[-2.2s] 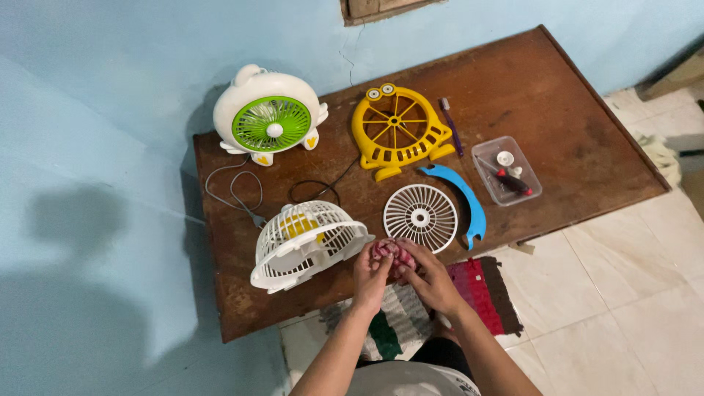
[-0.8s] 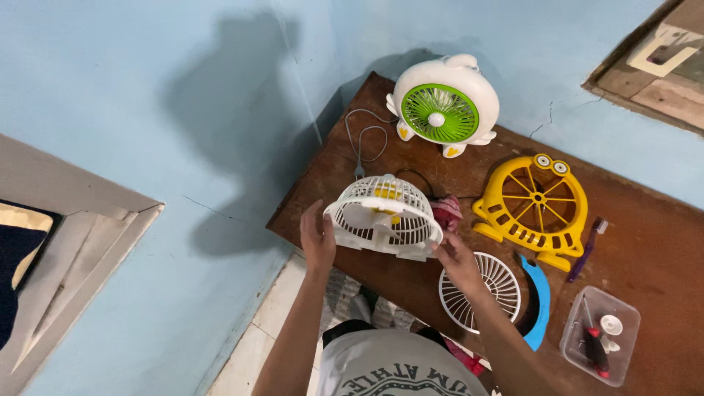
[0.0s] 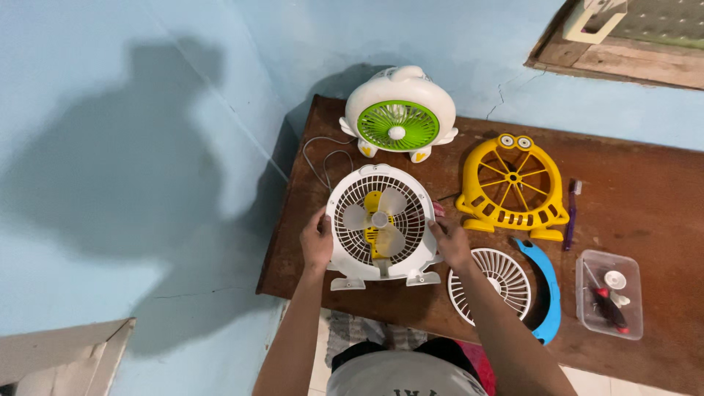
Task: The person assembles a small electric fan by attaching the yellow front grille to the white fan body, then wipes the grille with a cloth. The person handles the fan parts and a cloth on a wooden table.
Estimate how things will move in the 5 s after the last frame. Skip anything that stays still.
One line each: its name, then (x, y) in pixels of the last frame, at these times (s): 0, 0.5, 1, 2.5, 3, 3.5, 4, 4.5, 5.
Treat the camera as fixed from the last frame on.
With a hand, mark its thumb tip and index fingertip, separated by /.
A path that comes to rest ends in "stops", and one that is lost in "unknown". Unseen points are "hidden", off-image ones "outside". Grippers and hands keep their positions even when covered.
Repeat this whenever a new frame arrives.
yellow front grille with eyes: (513, 186) (513, 186) (514, 193) (424, 197) (386, 225) (382, 222) (379, 216) (380, 222) (383, 222)
left hand: (327, 217)/(326, 207) (385, 221)/(384, 204) (486, 202)/(486, 186) (388, 216)/(379, 197) (345, 251)/(339, 231) (344, 251)/(339, 231) (346, 289)/(339, 269) (347, 290)/(344, 275) (348, 290)/(345, 273)
right hand: (431, 224)/(427, 225) (469, 229)/(462, 231) (563, 210)/(568, 204) (482, 216)/(493, 192) (427, 245)/(439, 222) (429, 241)/(439, 222) (432, 290)/(430, 267) (434, 288)/(433, 270) (436, 285)/(436, 267)

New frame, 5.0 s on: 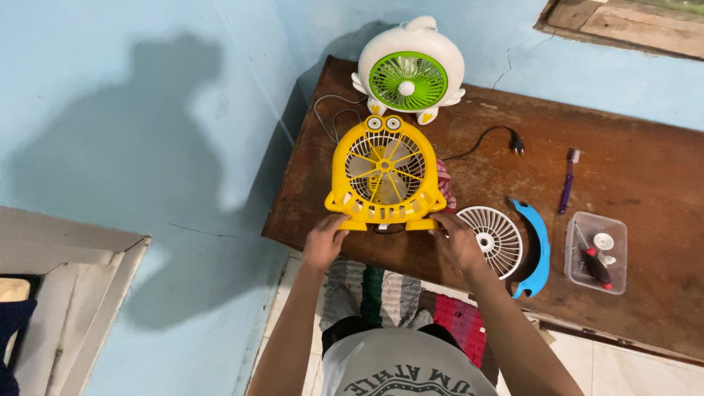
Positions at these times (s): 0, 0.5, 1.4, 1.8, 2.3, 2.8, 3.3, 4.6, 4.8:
white fan body: (385, 173) (386, 175) (390, 169) (385, 172) (384, 171) (388, 169) (387, 178) (395, 176) (407, 157)
yellow front grille with eyes: (385, 174) (388, 174) (391, 169) (388, 174) (385, 176) (387, 178) (387, 185) (398, 172) (401, 172)
left hand: (347, 232)/(345, 215) (341, 224)/(342, 217) (332, 197)/(338, 196) (323, 190)/(328, 189) (334, 165)/(337, 163) (364, 122)/(363, 128) (372, 126)/(370, 132) (348, 148)/(352, 133) (349, 157)/(348, 133)
right hand: (432, 230)/(433, 214) (433, 224)/(434, 216) (446, 197)/(441, 196) (443, 196)/(435, 199) (434, 163)/(428, 168) (426, 127)/(425, 134) (417, 129)/(424, 134) (438, 187)/(453, 174) (437, 201)/(458, 182)

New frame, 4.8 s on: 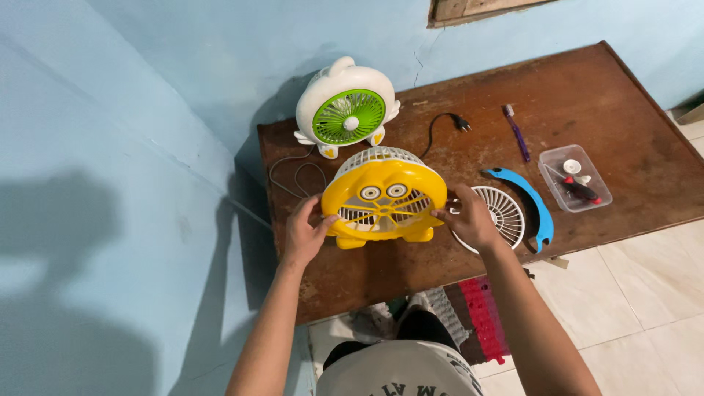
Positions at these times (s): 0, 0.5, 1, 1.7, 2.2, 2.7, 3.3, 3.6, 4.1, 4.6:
white fan body: (383, 187) (389, 205) (391, 226) stops
yellow front grille with eyes: (384, 202) (392, 237) (398, 273) (394, 249) (390, 240) (397, 234) stops
red and black screwdriver: (577, 188) (577, 188) (577, 188) (577, 188) (577, 188) (577, 188) (568, 190) (585, 188) (566, 192) (517, 194)
left hand: (336, 215)/(323, 195) (340, 246)/(334, 224) (352, 265)/(340, 245) (359, 261)/(347, 250) (348, 253)/(336, 238) (455, 204)/(458, 199) (555, 183)/(555, 179) (574, 177)/(568, 169) (583, 138)/(595, 140) (557, 149)/(560, 150)
right hand: (433, 212)/(440, 187) (443, 233)/(446, 211) (446, 246)/(447, 229) (438, 241)/(438, 229) (439, 232)/(439, 225) (528, 211)/(525, 207) (601, 193)/(602, 179) (617, 186)/(622, 178) (603, 193)/(594, 188) (605, 190)/(598, 185)

